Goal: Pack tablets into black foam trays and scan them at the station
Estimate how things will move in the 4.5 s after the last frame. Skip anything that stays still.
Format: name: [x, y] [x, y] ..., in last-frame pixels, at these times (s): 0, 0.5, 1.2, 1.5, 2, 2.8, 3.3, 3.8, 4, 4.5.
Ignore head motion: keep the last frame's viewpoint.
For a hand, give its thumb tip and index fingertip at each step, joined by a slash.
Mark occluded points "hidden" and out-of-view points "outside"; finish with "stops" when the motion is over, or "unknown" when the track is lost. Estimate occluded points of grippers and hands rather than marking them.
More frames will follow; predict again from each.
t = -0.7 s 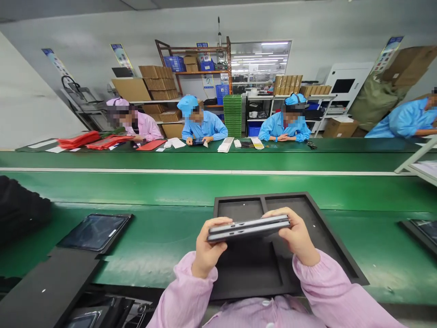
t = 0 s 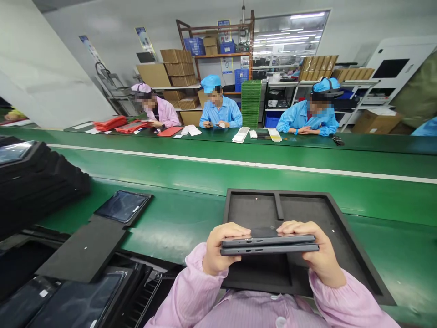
black tablet: [268, 241] [280, 230] [262, 222] [262, 217] [262, 214] [262, 215] [262, 222] [266, 239] [273, 245] [279, 254]
black tablet: [270, 251] [266, 233] [257, 222] [257, 217] [257, 213] [257, 215] [257, 222] [259, 237] [265, 243] [272, 253]
left hand: [239, 258]/[242, 240] [244, 191]/[246, 195] [254, 185]/[255, 181] [255, 185]/[255, 182] [254, 188]/[255, 182] [256, 194]/[256, 181] [256, 196]/[256, 180] [260, 213]/[256, 184] [267, 223]/[263, 189] [275, 214]/[262, 181]
right hand: [305, 254]/[292, 235] [270, 222]/[267, 195] [257, 186]/[255, 183] [258, 188]/[256, 185] [257, 186]/[255, 184] [258, 192]/[256, 185] [257, 196]/[254, 183] [263, 219]/[260, 185] [268, 229]/[265, 189] [271, 221]/[269, 186]

